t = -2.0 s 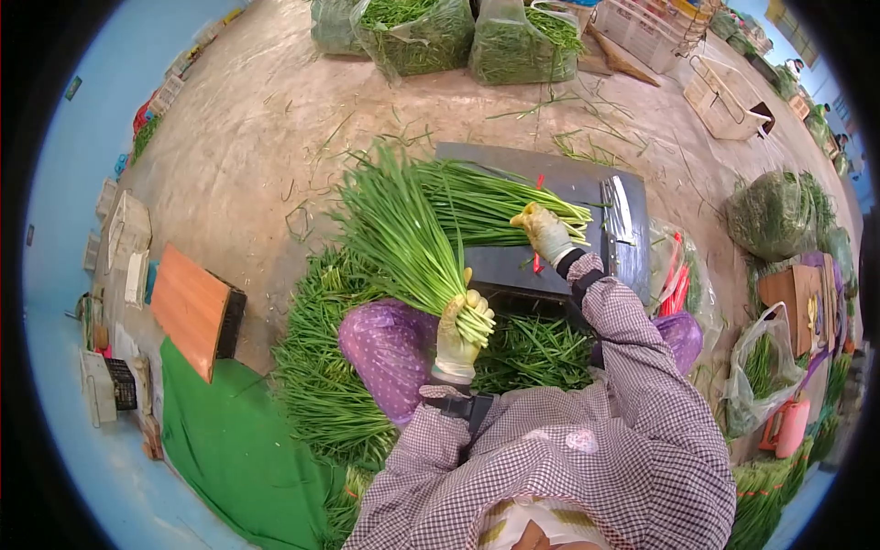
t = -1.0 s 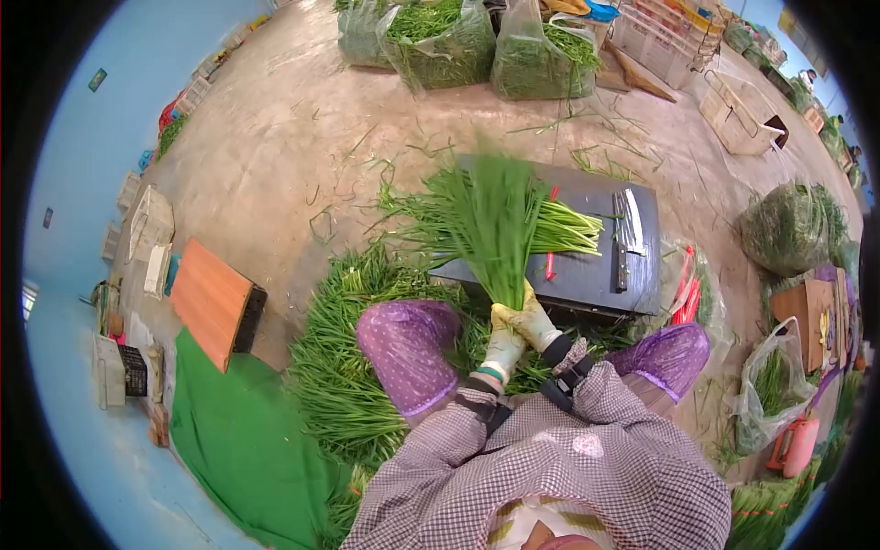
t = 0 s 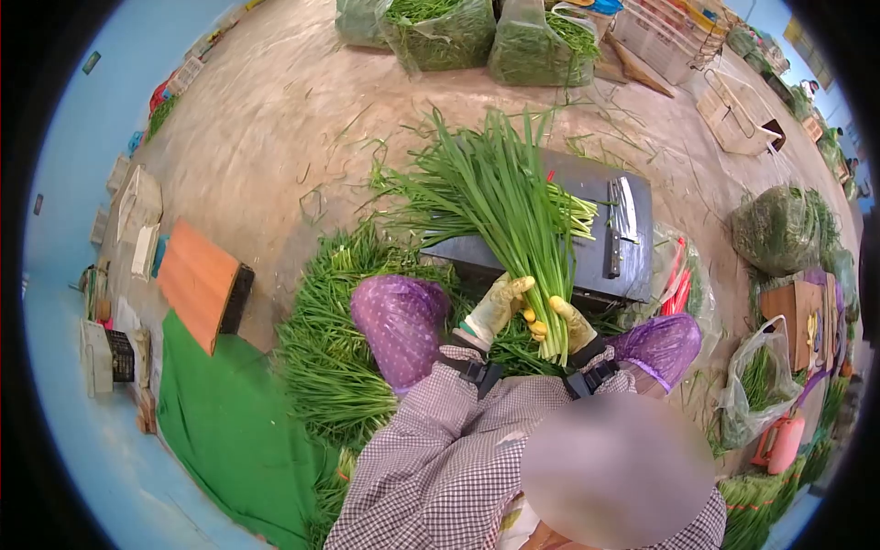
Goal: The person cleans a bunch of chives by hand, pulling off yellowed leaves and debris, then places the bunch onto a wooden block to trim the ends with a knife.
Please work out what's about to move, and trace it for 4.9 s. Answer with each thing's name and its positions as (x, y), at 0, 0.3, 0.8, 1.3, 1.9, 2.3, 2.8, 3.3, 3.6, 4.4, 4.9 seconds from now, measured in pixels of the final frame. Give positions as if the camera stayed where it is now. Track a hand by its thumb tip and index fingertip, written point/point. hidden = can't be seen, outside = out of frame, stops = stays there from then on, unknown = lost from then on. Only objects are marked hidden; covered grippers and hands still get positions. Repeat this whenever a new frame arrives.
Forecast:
bunch of green chives: (523, 231) (529, 234) (534, 237) (482, 252) (401, 194) (425, 217) (440, 231) (375, 225) (435, 219) (487, 195) (475, 201)
left hand: (524, 274)/(536, 264) (476, 248)/(456, 225) (356, 217)/(339, 219) (479, 257)/(524, 242) (490, 236)/(480, 219) (445, 215)/(458, 194) (438, 219)/(459, 208) (362, 214)/(377, 194) (460, 224)/(479, 208) (555, 212)/(552, 179) (551, 221)/(542, 177)
right hand: (559, 297)/(528, 301) (567, 303)/(531, 300) (587, 313)/(548, 311) (542, 310)/(511, 337) (499, 270)/(517, 198) (517, 238)/(524, 193) (550, 257)/(557, 249) (585, 351)/(588, 327) (516, 276)/(531, 208) (573, 212)/(567, 182) (556, 186)/(561, 190)

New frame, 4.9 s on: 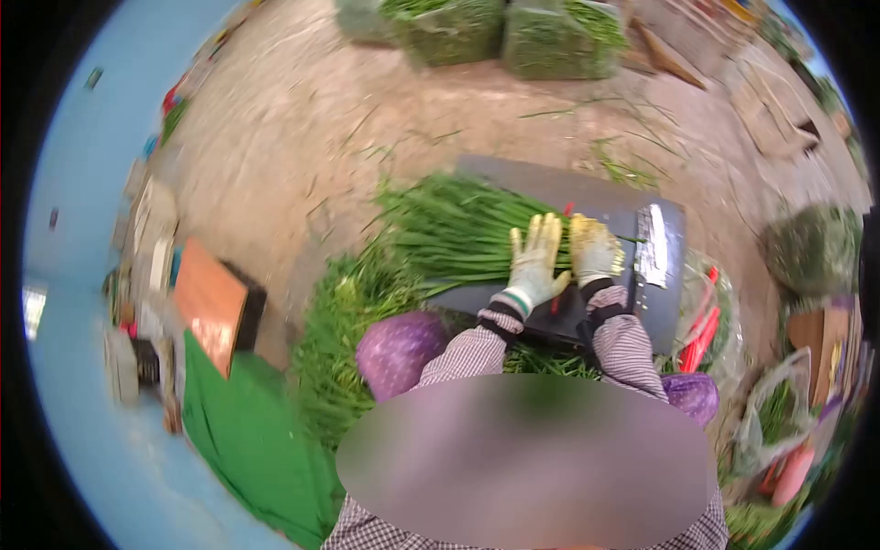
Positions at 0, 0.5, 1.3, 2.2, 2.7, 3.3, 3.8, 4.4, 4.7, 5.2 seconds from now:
bunch of green chives: (481, 239) (443, 269) hidden hidden hidden hidden hidden hidden hidden hidden
bunch of green chives: hidden (306, 414) (312, 421) (347, 415) (334, 409) (334, 406) (328, 411) (328, 384) (336, 371) (336, 375)
left hand: (566, 273)/(557, 220) (311, 422)/(314, 414) (346, 418)/(347, 410) (391, 430)/(393, 427) (378, 424)/(376, 417) (377, 427)/(384, 420) (364, 427)/(368, 422) (368, 414)/(369, 407) (361, 404)/(367, 399) (364, 407)/(371, 402)
right hand: (575, 224)/(581, 228) (501, 214)/(500, 191) (305, 405)/(301, 399) (386, 429)/(396, 403) (367, 433)/(374, 424) (374, 424)/(383, 422) (374, 423)/(375, 417) (363, 413)/(367, 409) (358, 414)/(366, 412) (374, 408)/(378, 398)

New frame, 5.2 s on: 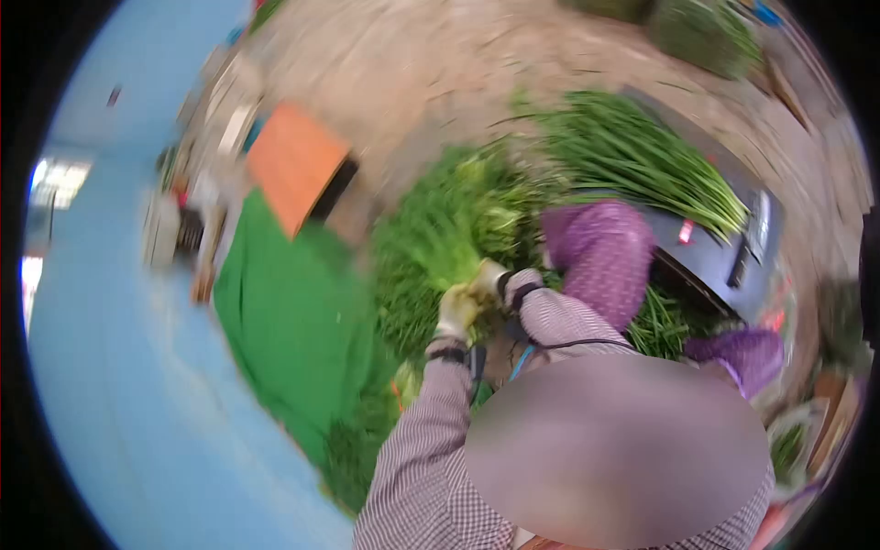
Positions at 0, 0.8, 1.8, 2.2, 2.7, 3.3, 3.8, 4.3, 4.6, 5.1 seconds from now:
bunch of green chives: (443, 247) (432, 255) (448, 265) (411, 266) (618, 108) (830, 248) hidden (838, 182) (858, 201) (834, 183)
left hand: (469, 287)/(478, 283) (477, 287)/(487, 283) (456, 284)/(470, 284) (442, 284)/(453, 269) (618, 286)/(610, 250) (803, 269)/(800, 231) unknown
right hand: (469, 295)/(476, 286) (487, 273)/(488, 276) (765, 200)/(751, 199) (677, 224)/(671, 199) (652, 229)/(620, 174) (800, 299)/(803, 265) (845, 224)/(851, 194) (834, 190)/(830, 169) (855, 188)/(848, 168) (841, 163)/(842, 154)

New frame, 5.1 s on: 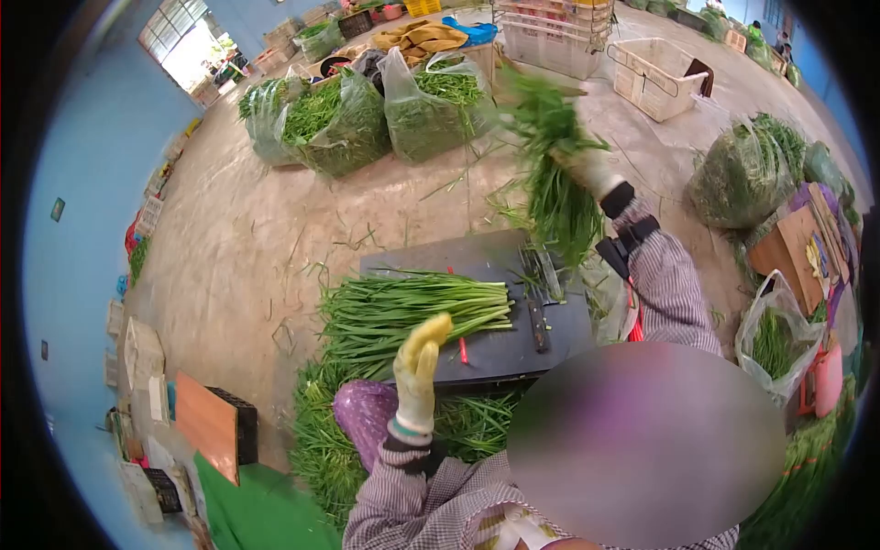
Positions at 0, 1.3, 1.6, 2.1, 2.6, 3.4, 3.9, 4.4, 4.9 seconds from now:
bunch of green chives: (557, 172) (424, 391) (368, 442) (355, 466) (353, 450) stops
left hand: (433, 342)/(440, 320) (440, 385)/(438, 365) (314, 416)/(320, 406) (282, 455)/(281, 441) (270, 466)/(271, 461) (278, 468)/(273, 456) stops
right hand: (548, 141)/(549, 127) (444, 428)/(430, 358) (449, 456)/(448, 420) (454, 430)/(446, 429) (466, 448)/(465, 417) (443, 460)/(435, 444) (473, 432)/(471, 445) (405, 458)/(393, 443) (467, 439)/(458, 438)

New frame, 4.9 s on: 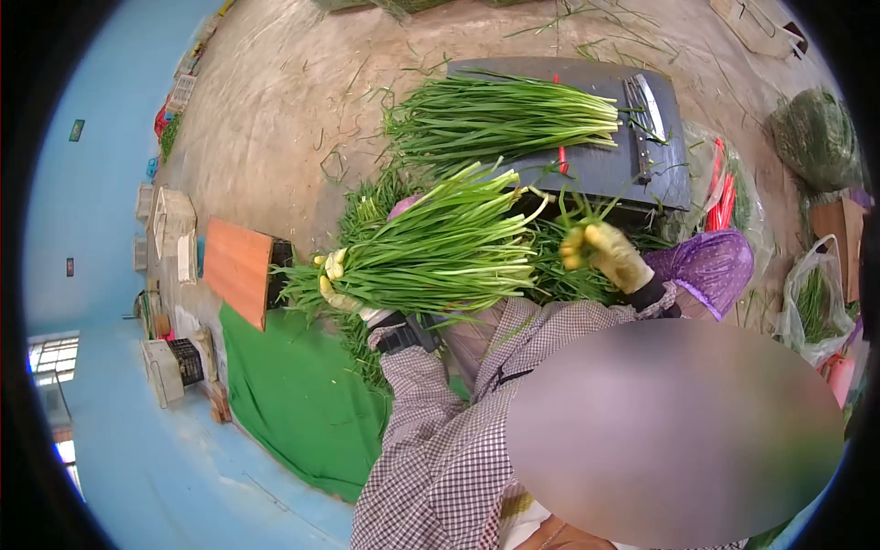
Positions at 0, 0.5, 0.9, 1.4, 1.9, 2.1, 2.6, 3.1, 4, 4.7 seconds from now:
bunch of green chives: (424, 252) (429, 252) (429, 249) (445, 251) (451, 246) (441, 236) (437, 244) (434, 250) (421, 252) (416, 257)
left hand: (325, 277)/(320, 261) (325, 277)/(319, 262) (327, 273)/(322, 256) (340, 254)/(340, 237) (376, 213)/(380, 204) (334, 243)/(336, 236) (328, 248)/(325, 227) (328, 250)/(324, 228) (320, 251)/(316, 228) (308, 272)/(303, 249)
right hand: (586, 235)/(572, 235) (589, 218)/(580, 230) (523, 253)/(507, 240) (542, 241)/(528, 235) (553, 227)/(539, 227) (630, 219)/(620, 226) (539, 220)/(522, 211) (601, 222)/(587, 230) (546, 211)/(529, 212) (594, 203)/(582, 212)

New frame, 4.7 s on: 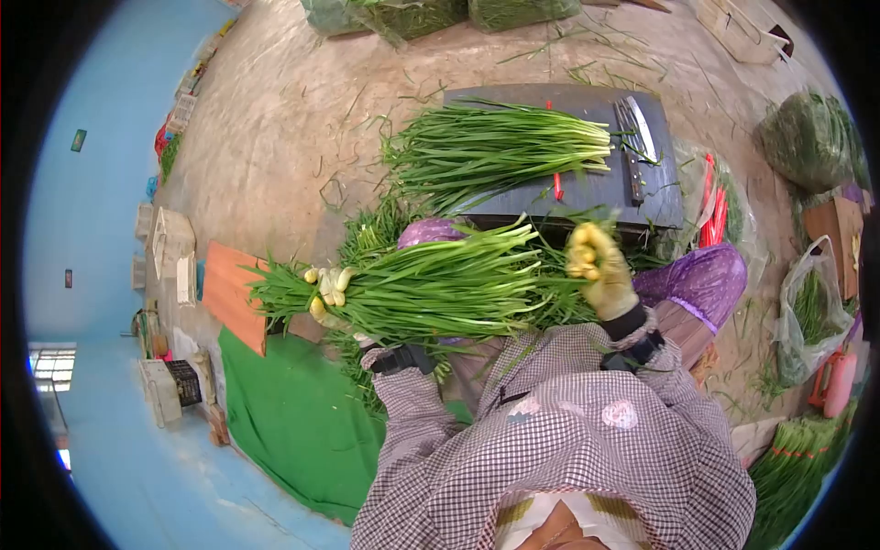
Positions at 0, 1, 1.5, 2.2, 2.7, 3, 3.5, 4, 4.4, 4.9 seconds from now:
left hand: (315, 299)/(309, 277) (316, 305)/(307, 282) (307, 317)/(299, 296) (317, 298)/(312, 278) (323, 291)/(318, 270) (322, 292)/(317, 273) (324, 294)/(319, 274) (322, 301)/(317, 280) (326, 292)/(321, 271) (329, 293)/(324, 272)
right hand: (588, 228)/(577, 237) (509, 271)/(509, 252) (576, 271)/(577, 254) (500, 248)/(499, 229) (520, 264)/(506, 257) (513, 245)/(500, 245) (562, 276)/(564, 245) (555, 245)/(548, 247) (506, 240)/(488, 241) (506, 243)/(477, 238)

